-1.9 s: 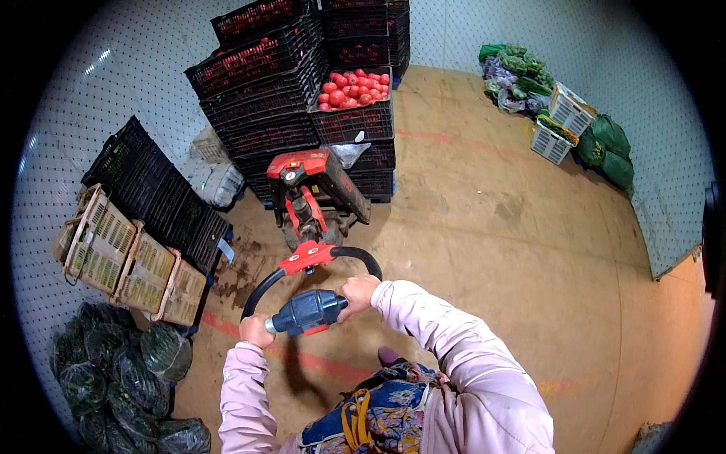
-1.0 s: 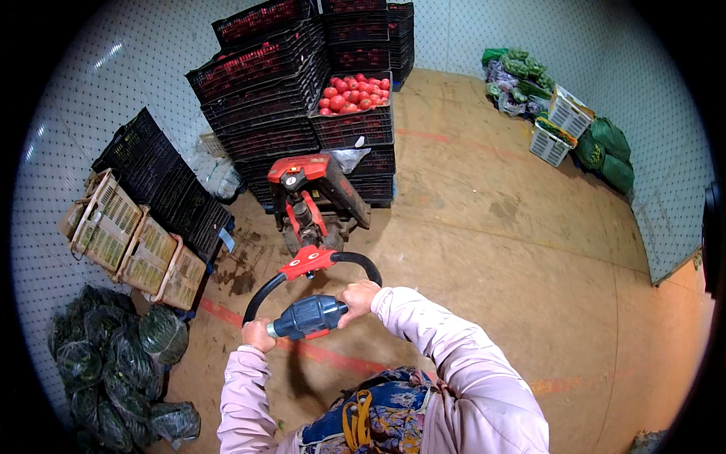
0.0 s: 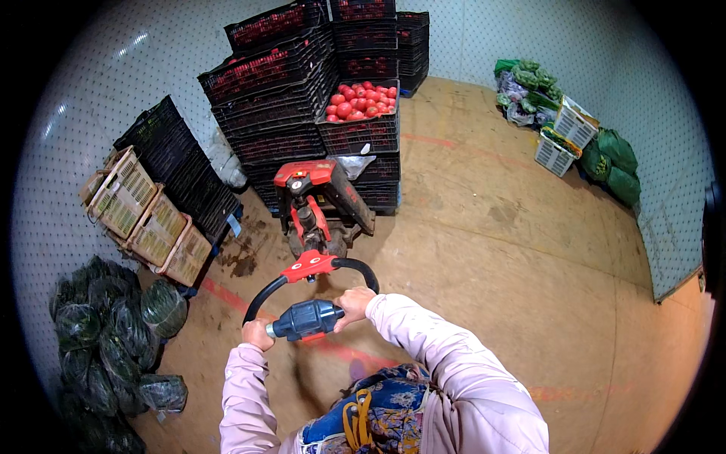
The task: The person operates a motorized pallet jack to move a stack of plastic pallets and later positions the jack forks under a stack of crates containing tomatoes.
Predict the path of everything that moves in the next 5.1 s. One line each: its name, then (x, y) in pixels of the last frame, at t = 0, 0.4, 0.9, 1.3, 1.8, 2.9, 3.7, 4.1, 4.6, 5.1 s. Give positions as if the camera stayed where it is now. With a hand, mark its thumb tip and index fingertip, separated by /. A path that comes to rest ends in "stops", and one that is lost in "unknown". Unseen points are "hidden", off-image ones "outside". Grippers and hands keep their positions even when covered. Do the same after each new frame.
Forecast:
red motorized pallet jack: (311, 224) (306, 237) (302, 252) (302, 268) (301, 291) (295, 363) (295, 417) (296, 445) outside outside
pallet stacked with black tomato crates: (318, 110) (313, 118) (307, 126) (304, 137) (297, 153) (285, 203) (271, 281) (260, 331) (252, 384) (251, 433)
left hand: (271, 333)/(269, 330) (270, 348)/(269, 343) (273, 364)/(272, 360) (279, 379)/(278, 374) (281, 402)/(281, 395) outside outside outside outside outside
right hand: (339, 332)/(343, 309) (340, 348)/(346, 325) (344, 366)/(349, 341) (353, 382)/(358, 355) (360, 407)/(364, 380) outside/(352, 451) outside outside outside outside

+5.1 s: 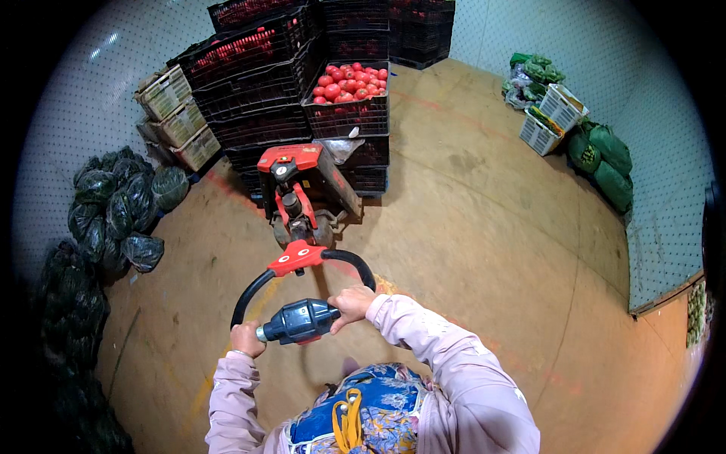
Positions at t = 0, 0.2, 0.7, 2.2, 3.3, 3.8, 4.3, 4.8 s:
red motorized pallet jack: (294, 211) (288, 218) (282, 240) (271, 307) (263, 323) stops
pallet stacked with black tomato crates: (303, 91) (297, 91) (289, 100) (265, 130) (258, 140) (260, 134) stops
left hand: (260, 337)/(258, 334) (251, 348)/(249, 345) (249, 371)/(246, 367) (241, 426)/(239, 421) (234, 443)/(233, 440) (229, 445)/(227, 441) (224, 444)/(221, 441) (233, 452)/(230, 450)
right hand: (335, 335)/(339, 309) (326, 348)/(332, 322) (323, 375)/(329, 347) (318, 442)/(323, 412) outside/(307, 437) outside/(301, 442) outside/(296, 445) outside

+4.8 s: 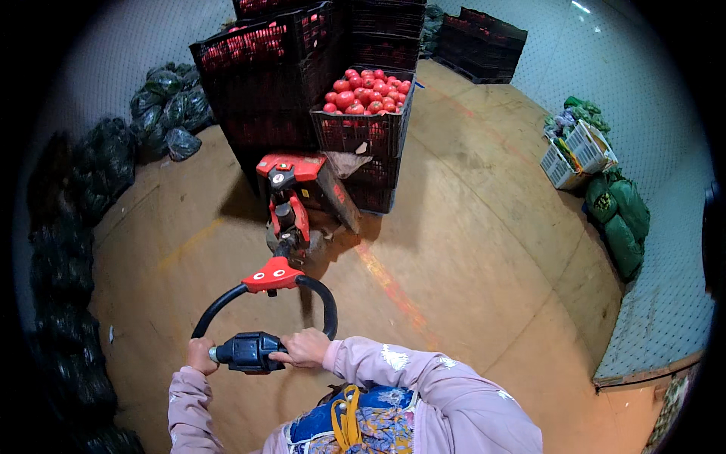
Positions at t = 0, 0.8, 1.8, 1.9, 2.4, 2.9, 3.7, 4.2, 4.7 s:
red motorized pallet jack: (285, 222) (323, 206) (325, 195) (323, 196) (323, 192) (325, 191) (325, 189) (319, 187) (315, 188)
pallet stacked with black tomato crates: (320, 93) (345, 91) (346, 84) stops
left hand: (215, 357)/(213, 353) (358, 337)/(349, 332) (387, 330)/(376, 324) (388, 326)/(376, 322) (384, 322)/(370, 321) (383, 323)/(370, 320) (366, 322)/(359, 318) (353, 321)/(348, 317) (347, 315)/(342, 312)
right hand: (273, 356)/(292, 351) (412, 275)/(413, 271) (433, 260)/(431, 254) (433, 259)/(433, 253) (428, 254)/(430, 250) (425, 253)/(429, 251) (415, 255)/(420, 253) (406, 255)/(411, 252) (398, 253)/(405, 252)

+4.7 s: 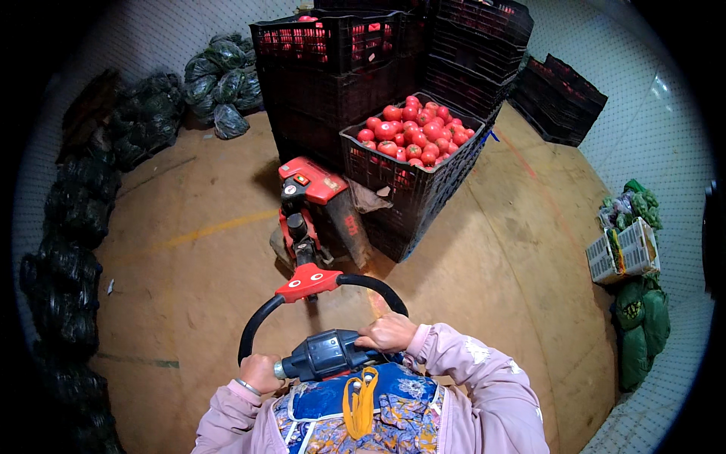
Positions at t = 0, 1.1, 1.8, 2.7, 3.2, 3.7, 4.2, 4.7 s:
red motorized pallet jack: (299, 234) (306, 217) (305, 201) (293, 183) (295, 173) (297, 166) (294, 158) (275, 159)
pallet stacked with black tomato crates: (373, 113) (381, 111) (383, 105) (375, 97) (378, 95) (380, 94) (376, 92) (359, 84)
left hand: (282, 377)/(280, 371) (269, 360)/(267, 353) (257, 336)/(254, 330) (242, 308)/(243, 302) (239, 286)/(240, 281) (235, 273)/(237, 268) (237, 256)/(238, 253) (226, 249)/(230, 245)
right hand: (357, 343)/(370, 339) (342, 328)/(357, 327) (333, 306)/(349, 308) (323, 279)/(337, 283) (322, 258)/(336, 266) (311, 250)/(326, 259) (310, 236)/(322, 245) (304, 235)/(315, 244)

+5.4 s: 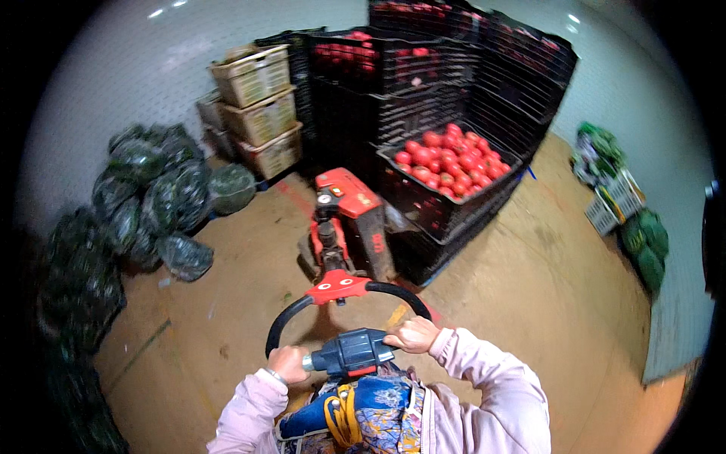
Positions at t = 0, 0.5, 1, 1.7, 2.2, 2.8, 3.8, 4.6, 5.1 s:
red motorized pallet jack: (329, 239) (330, 225) (298, 218) (250, 206) (258, 198) (227, 198) (235, 205) (250, 201) (256, 199)
pallet stacked with black tomato crates: (420, 133) (422, 129) (388, 123) (301, 123) (314, 112) (260, 122) (270, 124) (286, 126) (297, 125)
left hand: (309, 370)/(306, 362) (294, 351)/(292, 343) (273, 325)/(270, 318) (178, 243)/(182, 237) (173, 227)/(176, 222) (178, 226)/(182, 223) (181, 239)/(183, 237) (193, 233)/(196, 231) (195, 226)/(198, 224)
right hand: (385, 342)/(394, 340) (370, 331)/(385, 331) (344, 316)/(367, 313) (198, 267)/(209, 294) (169, 260)/(181, 282) (186, 255)/(197, 269) (186, 270)/(197, 281) (201, 264)/(212, 274) (203, 256)/(213, 267)

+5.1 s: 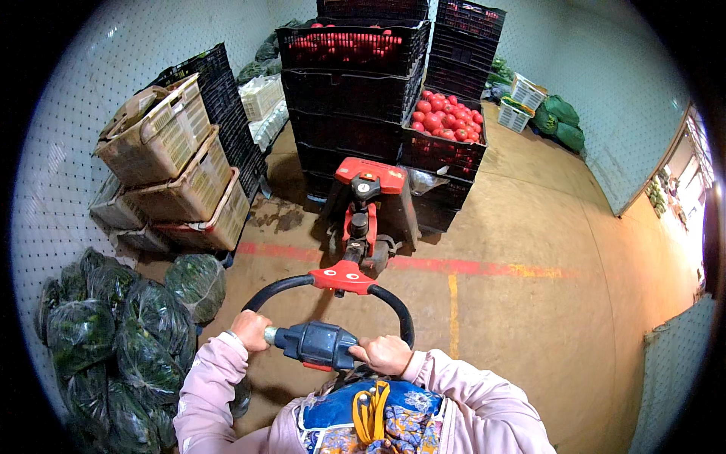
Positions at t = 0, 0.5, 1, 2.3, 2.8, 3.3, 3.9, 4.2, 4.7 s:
red motorized pallet jack: (357, 230) (358, 221) (362, 208) (359, 177) (358, 168) (363, 157) (368, 146) (368, 141) (370, 133)
pallet stacked with black tomato crates: (390, 111) (390, 110) (394, 103) (388, 87) (386, 85) (388, 81) (392, 75) (391, 73) (392, 69)
left hand: (267, 340)/(267, 334) (269, 327)/(268, 322) (274, 308)/(272, 304) (273, 268)/(273, 264) (280, 253)/(279, 249) (287, 237)/(286, 234) (300, 218)/(292, 218) (297, 210)/(295, 207) (303, 194)/(301, 192)
right hand: (351, 352)/(367, 353) (351, 338)/(366, 340) (357, 316)/(371, 322) (351, 271)/(365, 281) (356, 254)/(370, 265) (361, 235)/(375, 246) (365, 217)/(380, 230) (366, 206)/(379, 220) (367, 194)/(380, 208)

